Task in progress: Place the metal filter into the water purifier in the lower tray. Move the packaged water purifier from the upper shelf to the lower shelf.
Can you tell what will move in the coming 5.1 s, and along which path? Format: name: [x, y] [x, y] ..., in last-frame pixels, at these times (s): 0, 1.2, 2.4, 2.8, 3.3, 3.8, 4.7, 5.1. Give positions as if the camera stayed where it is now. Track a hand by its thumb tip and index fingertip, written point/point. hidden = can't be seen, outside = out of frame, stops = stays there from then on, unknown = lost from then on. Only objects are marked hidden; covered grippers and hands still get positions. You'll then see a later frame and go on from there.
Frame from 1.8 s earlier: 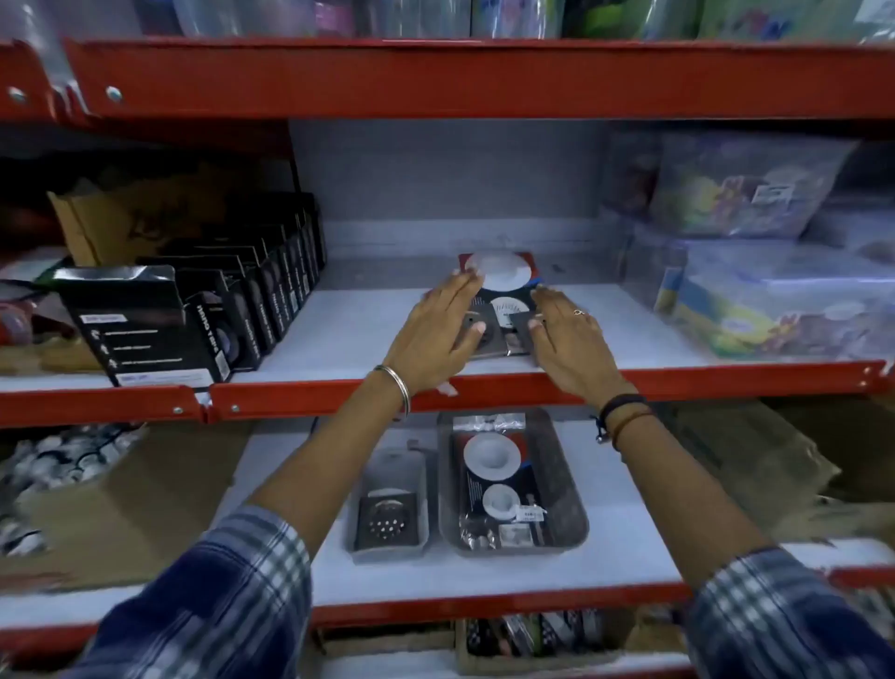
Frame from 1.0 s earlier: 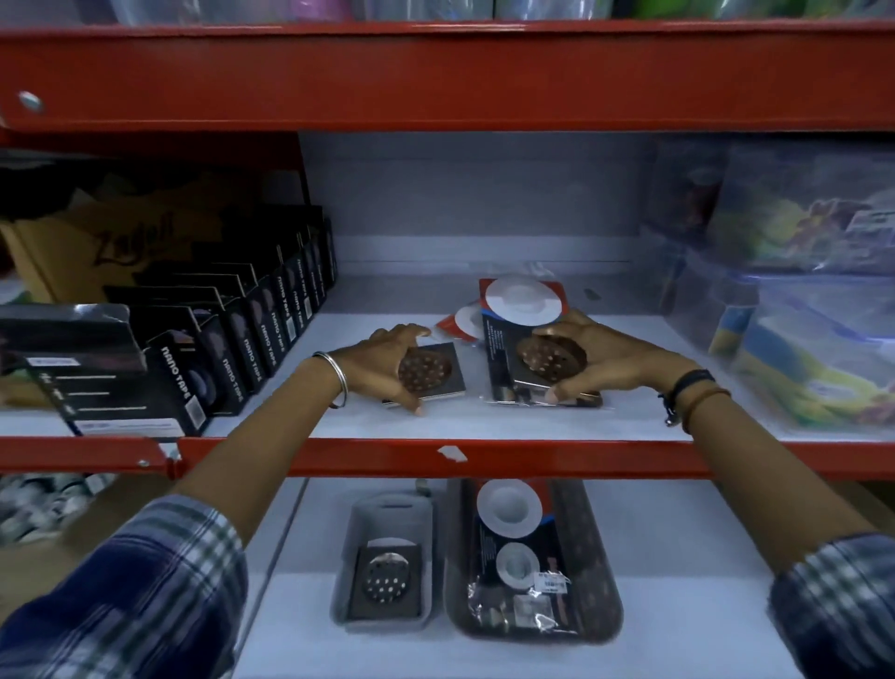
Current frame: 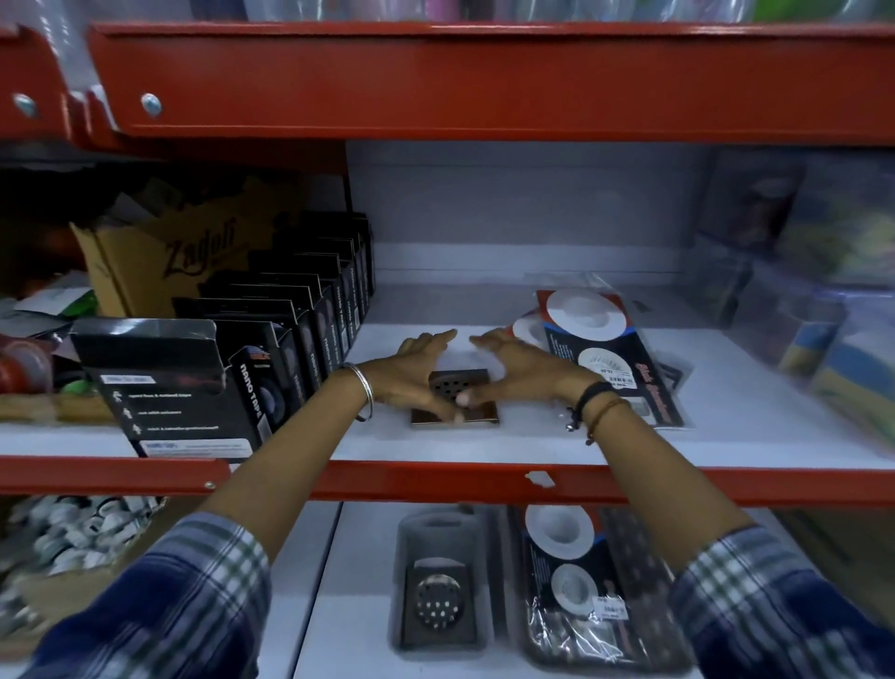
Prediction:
square perforated metal filter: [456, 391] [468, 398] [468, 398] [448, 398] [465, 391] [435, 594] [418, 618] [418, 618]
square perforated metal filter: [456, 417] [456, 417] [456, 417] [456, 417] [456, 417] [456, 417] [456, 417] [449, 400]
packaged white strainer on black and orange card: [601, 353] [605, 345] [626, 376] stops
left hand: [463, 420]/[454, 330] [610, 383]/[587, 368] [455, 391]/[427, 332] [387, 425]/[376, 363] [381, 424]/[368, 361] [383, 426]/[370, 364] [379, 430]/[365, 367] [380, 430]/[372, 368]
right hand: [460, 399]/[470, 340] [629, 346]/[648, 363] [525, 386]/[539, 340] [449, 434]/[450, 357] [465, 437]/[454, 356] [435, 655]/[441, 592] [448, 632]/[441, 540] [452, 435]/[452, 361]

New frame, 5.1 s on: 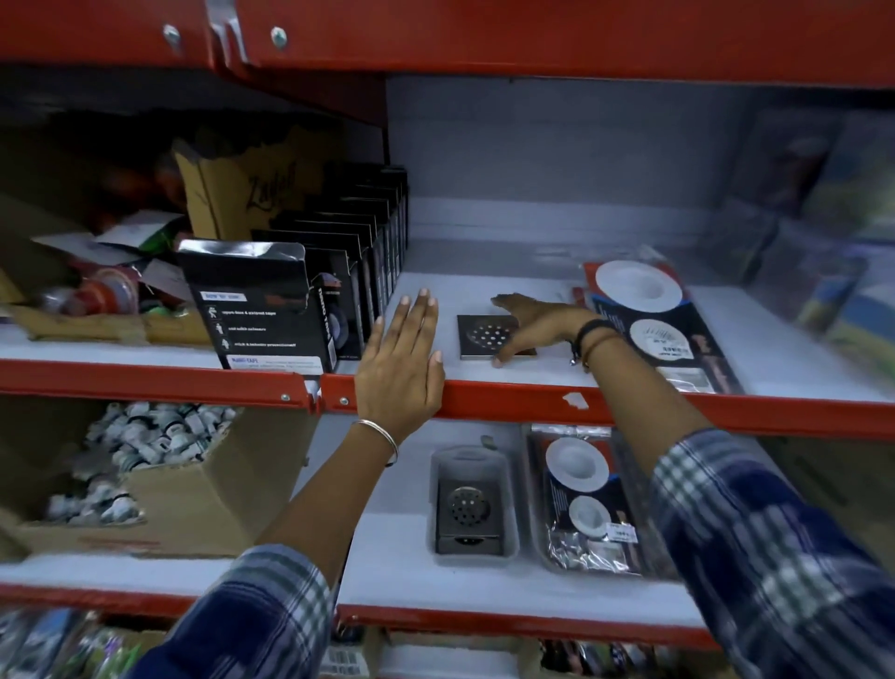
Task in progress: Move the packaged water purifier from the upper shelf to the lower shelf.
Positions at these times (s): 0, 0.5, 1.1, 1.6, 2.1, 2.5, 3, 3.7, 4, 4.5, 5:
square perforated metal filter: [489, 336] [501, 326] [470, 495] [463, 516] [472, 517] stops
packaged white strainer on black and orange card: [653, 323] [653, 323] [653, 323] [653, 323] [653, 323] [656, 323] [662, 304] [669, 605] [652, 602] [619, 527] [649, 537]
packaged white strainer on black and orange card: [587, 306] [587, 306] [587, 306] [587, 306] [587, 306] [587, 306] [587, 306] [587, 306] [587, 306] [587, 306] [626, 332]
left hand: [435, 353]/[427, 300] [433, 350]/[425, 301] [429, 350]/[419, 300] [428, 349]/[418, 300] [514, 338]/[496, 285] [663, 313]/[616, 277] [636, 333]/[616, 295] outside/[625, 659] [618, 666]/[618, 659] [612, 550]/[588, 536] [618, 356]/[586, 337]
right hand: [493, 364]/[491, 302] [494, 359]/[490, 300] [467, 537]/[467, 477] [456, 539]/[460, 485] [554, 399]/[555, 370] [703, 330]/[712, 317] [730, 308]/[729, 308] outside/[744, 620] [728, 677]/[712, 622] [679, 554]/[670, 536] [705, 353]/[716, 350]

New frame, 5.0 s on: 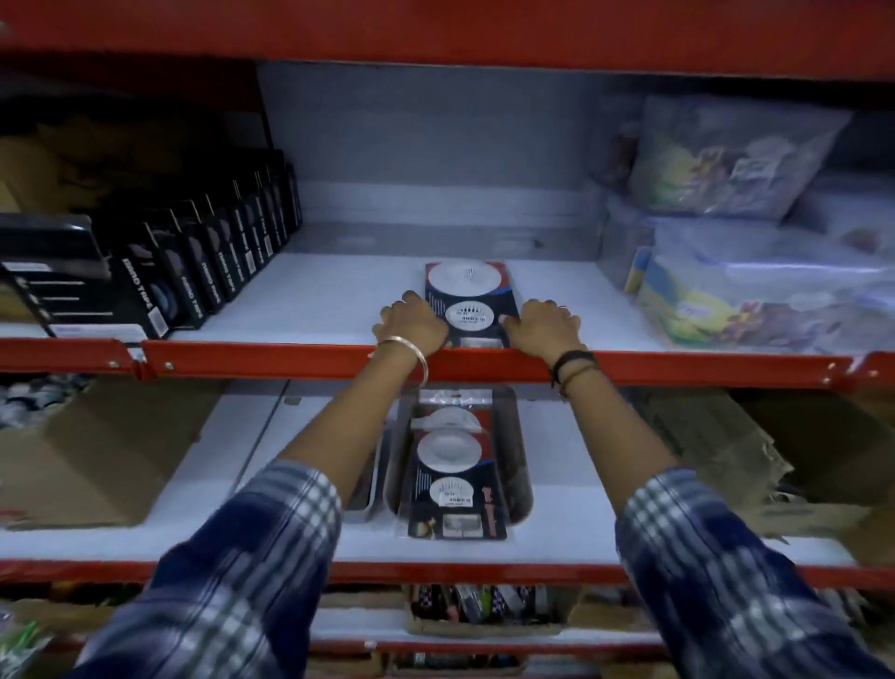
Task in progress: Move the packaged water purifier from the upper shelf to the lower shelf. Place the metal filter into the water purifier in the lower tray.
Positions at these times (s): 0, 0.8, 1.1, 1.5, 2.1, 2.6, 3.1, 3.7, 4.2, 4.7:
square perforated metal filter: [339, 480] [339, 480] [339, 480] [339, 480] [347, 481] [355, 495] [352, 491] [343, 489] stops
packaged white strainer on black and orange card: [468, 302] [459, 412] [448, 506] [451, 476] [448, 466] [448, 466] [448, 466] [448, 446] [447, 446] [441, 471]
small grey plastic tray: [365, 483] [365, 483] [365, 483] [365, 483] [365, 483] [365, 483] [365, 483] [365, 483] [342, 460] [339, 492]
large grey perforated tray: [460, 455] [460, 455] [460, 455] [460, 455] [460, 455] [460, 455] [460, 455] [457, 458] [461, 450] [453, 473]
left hand: [427, 320]/[407, 304] [388, 515]/[380, 478] [392, 589]/[393, 568] [435, 510]/[427, 506] [334, 489]/[328, 461] [333, 502]/[349, 448] [351, 460]/[346, 418] [422, 462]/[423, 449] [369, 488]/[352, 468] [306, 554]/[325, 542]
right hand: [508, 315]/[529, 314] [510, 492]/[512, 468] [496, 572]/[498, 556] [487, 505]/[502, 512] [349, 488]/[355, 446] [336, 503]/[344, 455] [362, 451]/[376, 416] [479, 466]/[480, 469] [445, 505]/[446, 516] [439, 545]/[439, 550]

